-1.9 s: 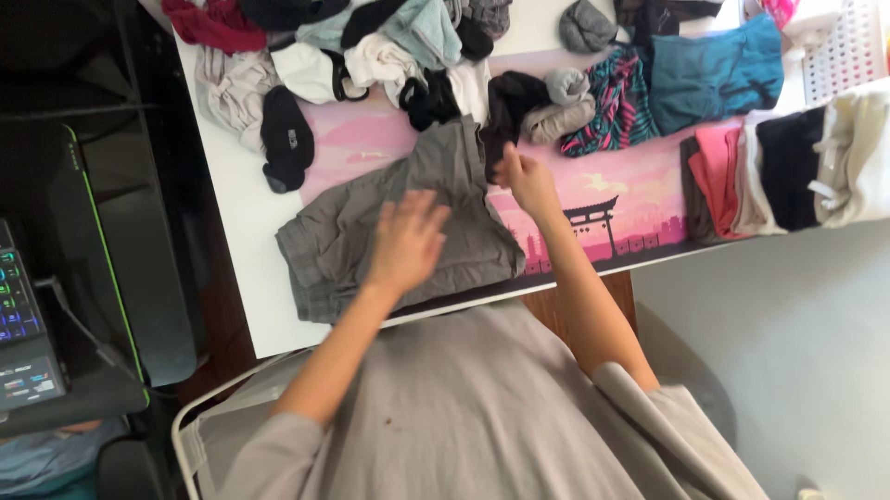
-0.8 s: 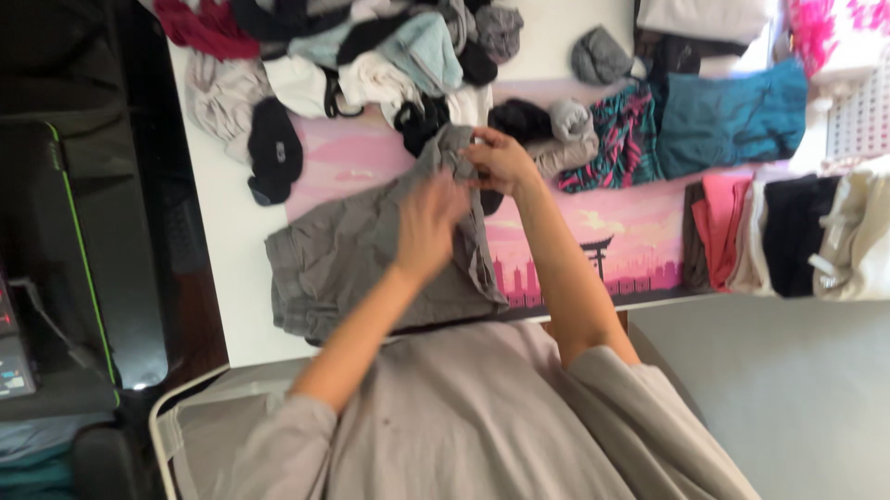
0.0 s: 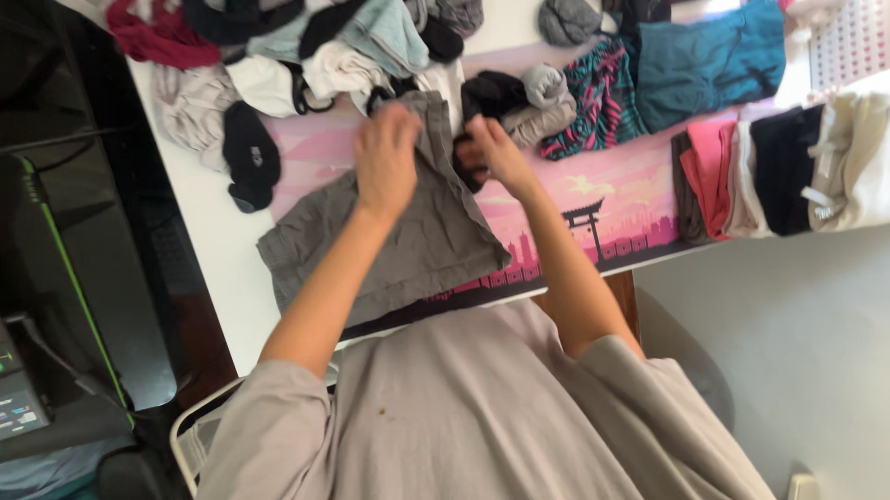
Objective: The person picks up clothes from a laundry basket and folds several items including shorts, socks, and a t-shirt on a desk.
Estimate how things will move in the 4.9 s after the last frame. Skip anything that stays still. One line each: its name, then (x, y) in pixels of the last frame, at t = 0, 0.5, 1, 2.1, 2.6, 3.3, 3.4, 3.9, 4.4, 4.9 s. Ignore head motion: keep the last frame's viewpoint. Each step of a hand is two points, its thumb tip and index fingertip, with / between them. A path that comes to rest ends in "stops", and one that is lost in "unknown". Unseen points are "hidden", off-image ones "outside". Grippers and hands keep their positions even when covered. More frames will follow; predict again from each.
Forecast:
gray shorts: (392, 229) (382, 233) (380, 234) (378, 237) (378, 243) (378, 253) (376, 252) (382, 246) (374, 258) (382, 261)
left hand: (410, 143)/(410, 124) (436, 225)/(434, 186) (433, 214)/(429, 178) (364, 230)/(355, 204) (417, 227)/(409, 184) (402, 247)/(429, 212) (400, 248)/(428, 213) (398, 247)/(421, 211) (305, 262)/(231, 245) (298, 285)/(290, 274)
right hand: (478, 125)/(472, 132) (466, 306)/(471, 297) (482, 287)/(483, 280) (437, 189)/(452, 149) (420, 157)/(401, 151) (456, 213)/(460, 200) (451, 179)/(465, 176) (482, 163)/(478, 159) (427, 202)/(445, 164) (350, 278)/(354, 227)

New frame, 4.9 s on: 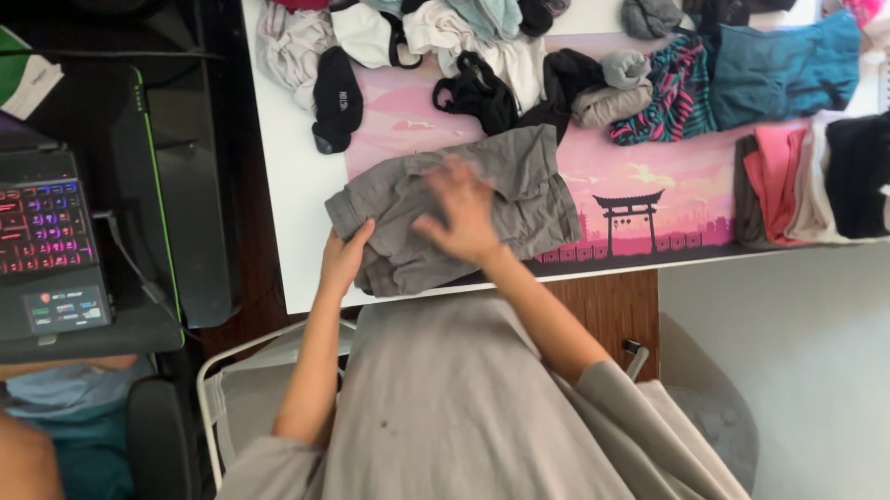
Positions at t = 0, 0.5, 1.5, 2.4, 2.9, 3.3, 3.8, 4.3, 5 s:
gray shorts: (452, 211) (475, 215) (506, 237) (506, 237) (503, 228) (655, 224) (708, 190) stops
black ankle sock with gray lettering: (559, 90) (559, 90) (559, 90) (559, 90) (559, 90) (559, 90) (559, 90) (559, 90) (473, 90)
black strappy garment: (477, 93) (477, 93) (477, 93) (477, 93) (477, 93) (477, 93) (477, 93) (477, 93) (423, 114)
left hand: (371, 221)/(359, 214) (374, 287)/(389, 250) (451, 242)/(443, 234) (510, 236)/(527, 203) (483, 206)/(486, 175) (603, 200)/(613, 177) (646, 181)/(658, 151) (509, 220)/(504, 206) (367, 220)/(370, 205)
right hand: (420, 222)/(434, 171) (400, 288)/(413, 221) (578, 207)/(608, 187) (504, 235)/(526, 204) (527, 204)/(547, 182) (704, 174)/(700, 163) (668, 167)/(689, 136) (532, 191)/(536, 138) (443, 174)/(423, 114)

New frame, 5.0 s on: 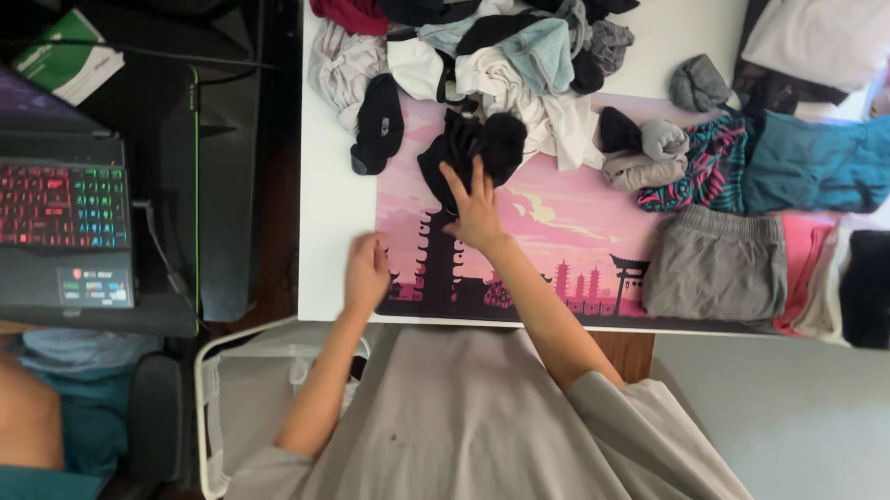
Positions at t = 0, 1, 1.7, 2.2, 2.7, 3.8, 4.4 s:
black no-show sock with small logo: (377, 124) (477, 241) (512, 268) (540, 287) (527, 289) (485, 282) (486, 283)
black ankle sock with gray lettering: (501, 146) (500, 294) (598, 238) stops
left hand: (379, 249)/(384, 235) (465, 236)/(475, 216) (523, 289)/(518, 238) (523, 311)/(555, 302) (488, 264)/(503, 260) (446, 252)/(462, 242) (490, 201)/(496, 177)
right hand: (459, 216)/(449, 159) (508, 266)/(496, 247) (632, 243)/(643, 240) (618, 242)/(550, 253) (562, 299)/(544, 260) (589, 77)/(585, 61) (538, 126)/(564, 68)

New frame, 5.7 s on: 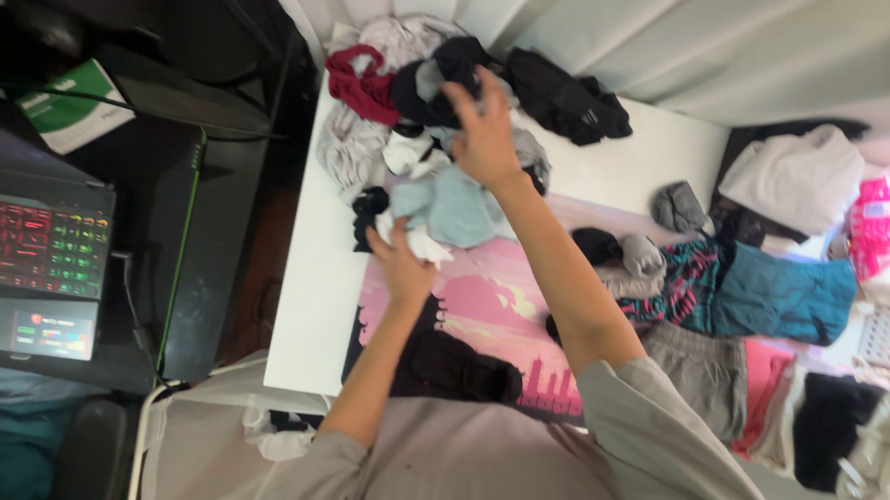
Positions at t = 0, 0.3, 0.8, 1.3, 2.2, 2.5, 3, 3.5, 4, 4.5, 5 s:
black no-show sock with small logo: (463, 371) (463, 371) (463, 371) (463, 371) (463, 371) (463, 371) (470, 366) (448, 357) (449, 361) (454, 329) (444, 337)
black ankle sock with gray lettering: (553, 328) (553, 328) (553, 328) (553, 328) (553, 328) (553, 328) (553, 328) (553, 328) (553, 328) (590, 344) (512, 342)
dark ankle sock with gray lettering: (421, 94) (421, 94) (421, 94) (500, 136) (476, 359) (489, 377) (608, 394) (603, 384) (602, 385) (540, 381) (534, 384)
black strappy garment: (369, 218) (374, 215) (377, 205) (381, 195) stops
crumpled white garment: (417, 242) (423, 226) stops
gray sock with dark lettering: (434, 78) (445, 96) (550, 159) (538, 172) stops
left hand: (432, 257)/(402, 216) (439, 246)/(411, 201) (419, 145)/(393, 125) (505, 213)/(510, 206) (434, 341)/(438, 312) (440, 337)/(449, 319) (436, 346)/(422, 328) (467, 395)/(481, 386) (426, 389)/(446, 372) (422, 307)/(410, 293) (461, 320)/(472, 320)
right hand: (461, 129)/(458, 76) (444, 111)/(436, 82) (582, 158)/(592, 138) (607, 197)/(576, 182) (520, 396)/(527, 379) (515, 426)/(516, 408) (646, 391)/(630, 378) (635, 378)/(623, 372) (638, 382)/(626, 376) (546, 357)/(573, 334) (530, 348)/(517, 346)

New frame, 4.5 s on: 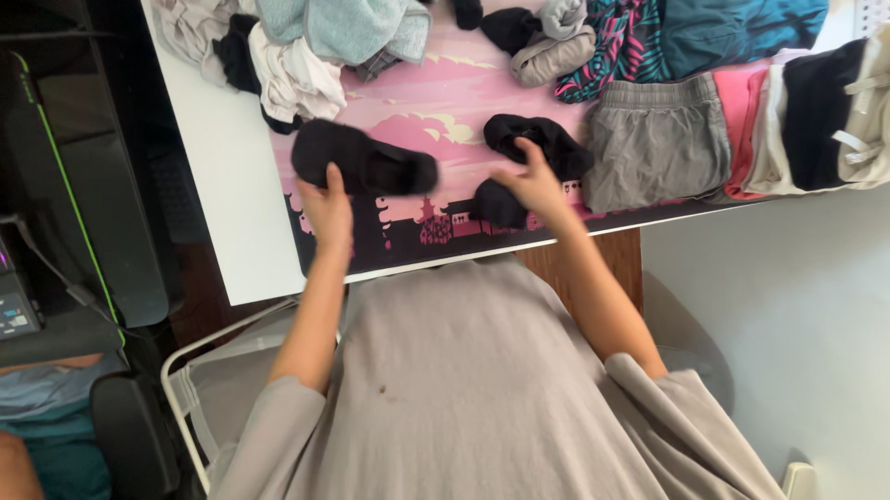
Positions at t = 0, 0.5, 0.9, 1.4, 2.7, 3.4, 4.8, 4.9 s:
black no-show sock with small logo: (362, 160) (332, 166) stops
black ankle sock with gray lettering: (538, 143) (449, 169) (448, 145) (474, 136) (436, 183) (494, 174) (468, 176) (463, 173)
dark ankle sock with gray lettering: (501, 204) (486, 201) (472, 199) (526, 168) (445, 193) (490, 178) (469, 180) (464, 177)
left hand: (332, 162)/(320, 157) (380, 161)/(404, 166) (375, 167)/(396, 156) (406, 170)/(430, 162) (384, 169)/(419, 175) (425, 205)/(422, 216) (417, 197)/(408, 181) (418, 203)/(406, 178)
right hand: (495, 174)/(519, 142) (466, 164)/(455, 170) (518, 147)/(492, 145) (468, 162)/(462, 161) (471, 182)/(459, 190) (566, 109)/(540, 105) (513, 99)/(496, 96) (511, 98)/(494, 92)

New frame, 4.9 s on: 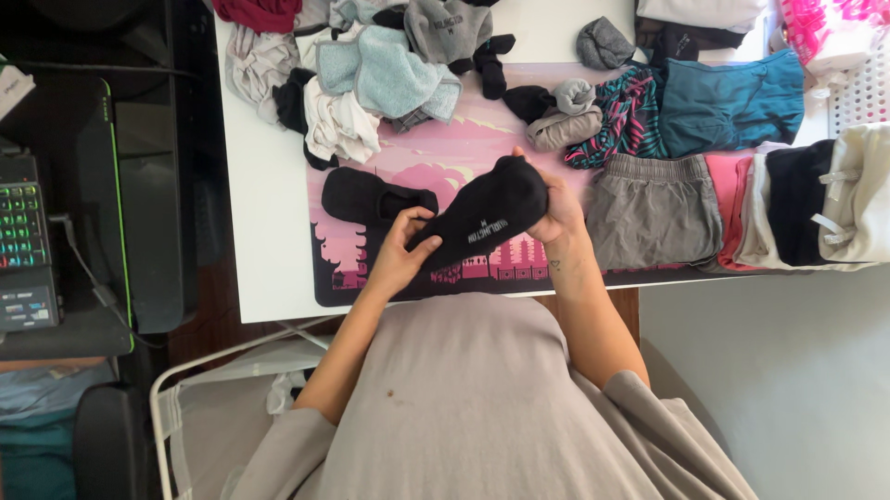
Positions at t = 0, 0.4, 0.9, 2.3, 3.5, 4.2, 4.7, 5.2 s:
black ankle sock with gray lettering: (481, 219) (469, 218) (443, 198) (438, 226) (447, 239) (460, 211) (475, 232) (470, 192)
dark ankle sock with gray lettering: (481, 224) (469, 223) (443, 204) (438, 230) (443, 244) (462, 217) (475, 237) (470, 196)
left hand: (437, 242)/(429, 219) (432, 217)/(438, 203) (373, 194)/(393, 184) (425, 228)/(431, 206) (405, 233)/(430, 214) (480, 257)/(460, 207) (456, 227)/(442, 210) (441, 187)/(444, 180)
right hand: (529, 160)/(515, 153) (496, 188)/(475, 184) (512, 179)/(488, 177) (405, 304)/(411, 290) (480, 194)/(462, 210) (490, 216)/(488, 180) (479, 219)/(475, 191) (491, 175)/(473, 181)

